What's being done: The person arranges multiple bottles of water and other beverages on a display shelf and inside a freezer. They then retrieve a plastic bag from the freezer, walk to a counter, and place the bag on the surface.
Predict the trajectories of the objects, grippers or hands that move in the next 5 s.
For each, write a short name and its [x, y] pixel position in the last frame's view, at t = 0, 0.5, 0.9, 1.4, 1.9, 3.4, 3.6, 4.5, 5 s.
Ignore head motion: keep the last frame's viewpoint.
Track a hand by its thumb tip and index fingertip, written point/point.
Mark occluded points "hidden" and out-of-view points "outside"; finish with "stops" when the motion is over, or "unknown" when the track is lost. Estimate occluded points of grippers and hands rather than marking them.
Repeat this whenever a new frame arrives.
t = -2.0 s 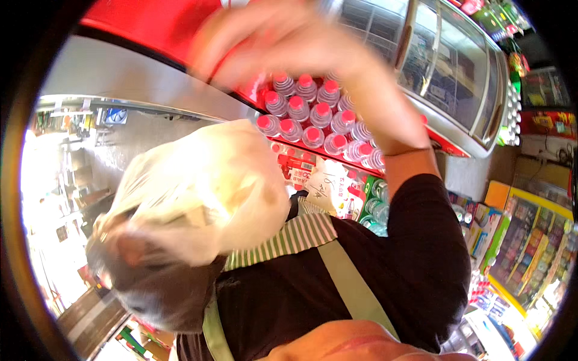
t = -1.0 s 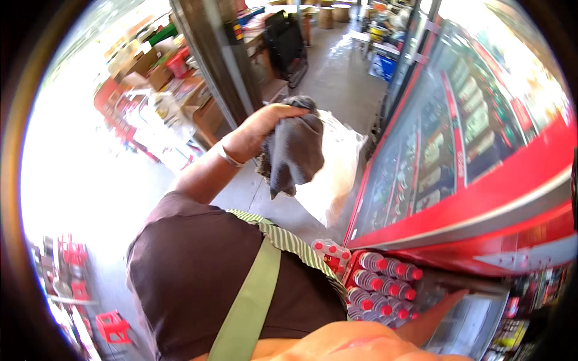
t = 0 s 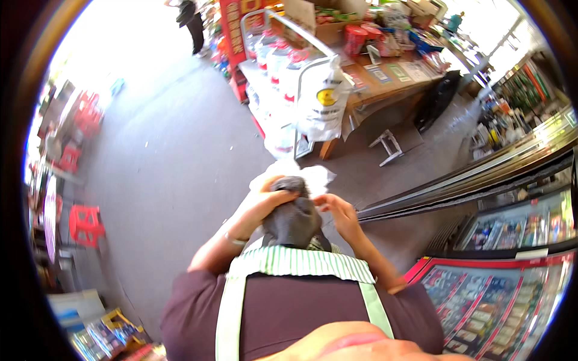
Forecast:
filled translucent plastic bag: [303, 179] [194, 87] [176, 78] [190, 58] [191, 54] [241, 28] [251, 22] [298, 5] outside
dark gray cloth: [291, 217] [196, 127] [142, 127] [130, 68] [124, 57] [206, 2] outside outside outside
left hand: [300, 193]/[303, 186] [194, 120]/[197, 116] [132, 128]/[137, 123] [123, 71]/[124, 70] [121, 57]/[123, 56] [201, 0]/[205, 0] outside outside outside
right hand: [334, 200]/[320, 201] [201, 87]/[190, 107] [189, 89]/[190, 92] [207, 62]/[207, 62] [205, 58]/[205, 58] [247, 29]/[246, 28] [252, 23]/[251, 23] [296, 14]/[295, 14] outside

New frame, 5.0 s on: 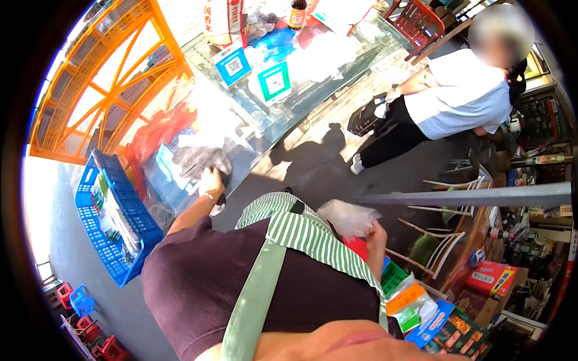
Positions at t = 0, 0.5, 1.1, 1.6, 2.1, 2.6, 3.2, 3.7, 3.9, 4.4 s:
filled translucent plastic bag: [348, 218] [423, 113] [427, 33] outside outside outside outside stops
dark gray cloth: [201, 162] [348, 89] [316, 74] [314, 69] [314, 72] [313, 71] [312, 70] [313, 69] [319, 63] [321, 66]
dark sauce bottle with red cap: hidden hidden hidden outside outside outside outside outside [370, 7] [378, 5]
left hand: [222, 183]/[216, 167] [332, 93]/[322, 80] [333, 85]/[307, 73] [339, 74]/[312, 66] [344, 77]/[309, 69] [345, 76]/[308, 69] [343, 75]/[306, 66] [341, 74]/[307, 62] [344, 66]/[315, 59] outside
right hand: [374, 223]/[371, 226] [470, 100]/[460, 91] [446, 4]/[440, 4] outside outside outside outside [343, 2]/outside [357, 3]/outside [364, 4]/outside

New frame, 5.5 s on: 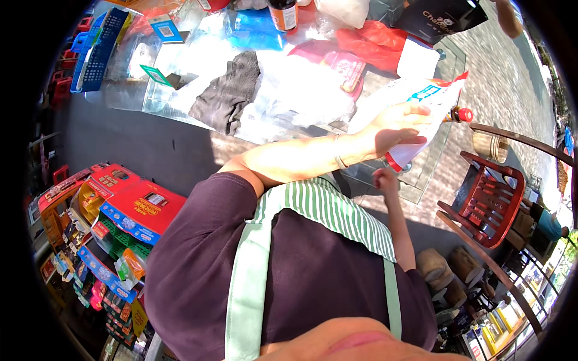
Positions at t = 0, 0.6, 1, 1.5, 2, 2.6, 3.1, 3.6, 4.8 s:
small whitish plastic bag: [303, 95] [303, 95] [303, 95] [305, 106] [300, 142] [275, 164] [227, 150] hidden hidden
crumpled clear plastic bag: hidden hidden hidden hidden hidden [330, 105] [330, 105] [316, 147] [328, 100]
left hand: [419, 136]/[428, 118] [242, 125]/[246, 120] [193, 135]/[198, 129] [207, 158]/[212, 151] [235, 168]/[241, 160] [250, 147]/[250, 146] [205, 153]/[214, 156] [245, 131]/[245, 125] [248, 119]/[250, 108]
right hand: [379, 174]/[376, 172] [314, 171]/[311, 172] [280, 129]/[288, 114] [305, 136]/[314, 134] [315, 164]/[315, 160] [328, 182]/[326, 178] [304, 137]/[300, 130] [341, 164]/[338, 155] [370, 130]/[360, 125]

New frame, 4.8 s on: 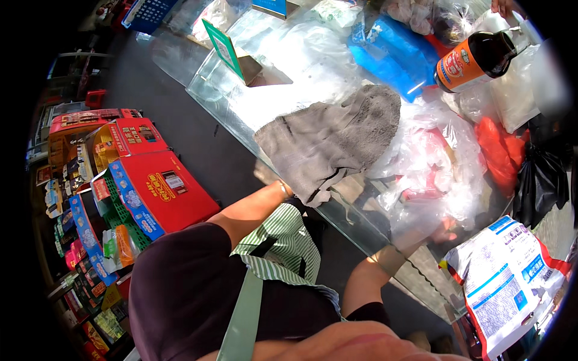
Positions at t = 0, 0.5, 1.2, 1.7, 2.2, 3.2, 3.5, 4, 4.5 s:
large white plastic bag: [307, 59] [307, 59] [280, 87] [292, 76] [293, 77] [259, 132] [217, 202] [311, 334] [334, 333]
left hand: [330, 173]/[337, 159] [306, 117]/[307, 105] [246, 122]/[258, 118] [283, 135]/[302, 132] [287, 130]/[297, 124] [240, 166]/[247, 153] [204, 217]/[206, 195] [218, 291]/[211, 282] [203, 237]/[222, 230]
right hand: [452, 241]/[445, 232] [400, 244]/[423, 248] [455, 227]/[459, 238] [387, 223]/[407, 229] [435, 238]/[441, 228] [326, 250]/[327, 241] [307, 260]/[311, 244] [380, 335]/[375, 305] [423, 357]/[428, 344]

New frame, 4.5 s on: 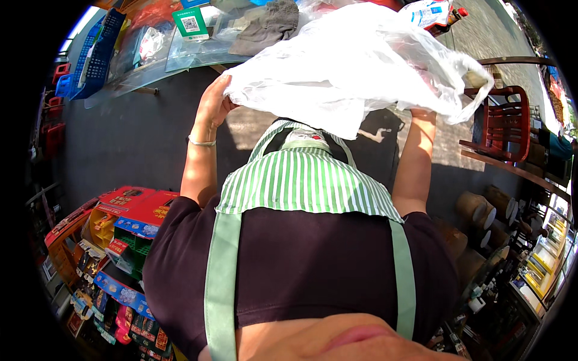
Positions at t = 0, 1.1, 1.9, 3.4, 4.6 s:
large white plastic bag: [348, 70] [412, 117] [407, 130] [416, 139] [415, 142]
left hand: [229, 75]/[239, 73] [421, 41]/[419, 43] [390, 95]/[373, 87] [358, 107]/[362, 109] [326, 13]/outside
right hand: [435, 79]/[423, 67] [479, 130]/[470, 109] [438, 154]/[428, 151] [477, 151]/[477, 150] [441, 161]/[436, 153]

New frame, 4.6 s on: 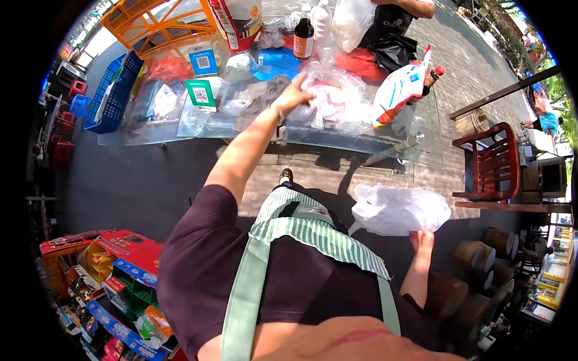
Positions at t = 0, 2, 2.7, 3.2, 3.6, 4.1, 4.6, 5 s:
large white plastic bag: [399, 209] [403, 208] [351, 208] [345, 178] [317, 119] [271, 99] [250, 58] [276, 30]
left hand: [315, 96]/[306, 74] [367, 176]/[370, 173] [332, 192]/[336, 191] [309, 169]/[315, 166] [229, 104]/[243, 107] [263, 131]/[279, 128] [180, 77]/[188, 72] [194, 11]/[209, 3]
right hand: [426, 222]/[421, 216] [434, 237]/[428, 226] [385, 216]/[388, 218] [387, 170]/[385, 174] [381, 159]/[385, 147] [316, 143]/[315, 106] [370, 29]/[363, 32] [429, 13]/outside

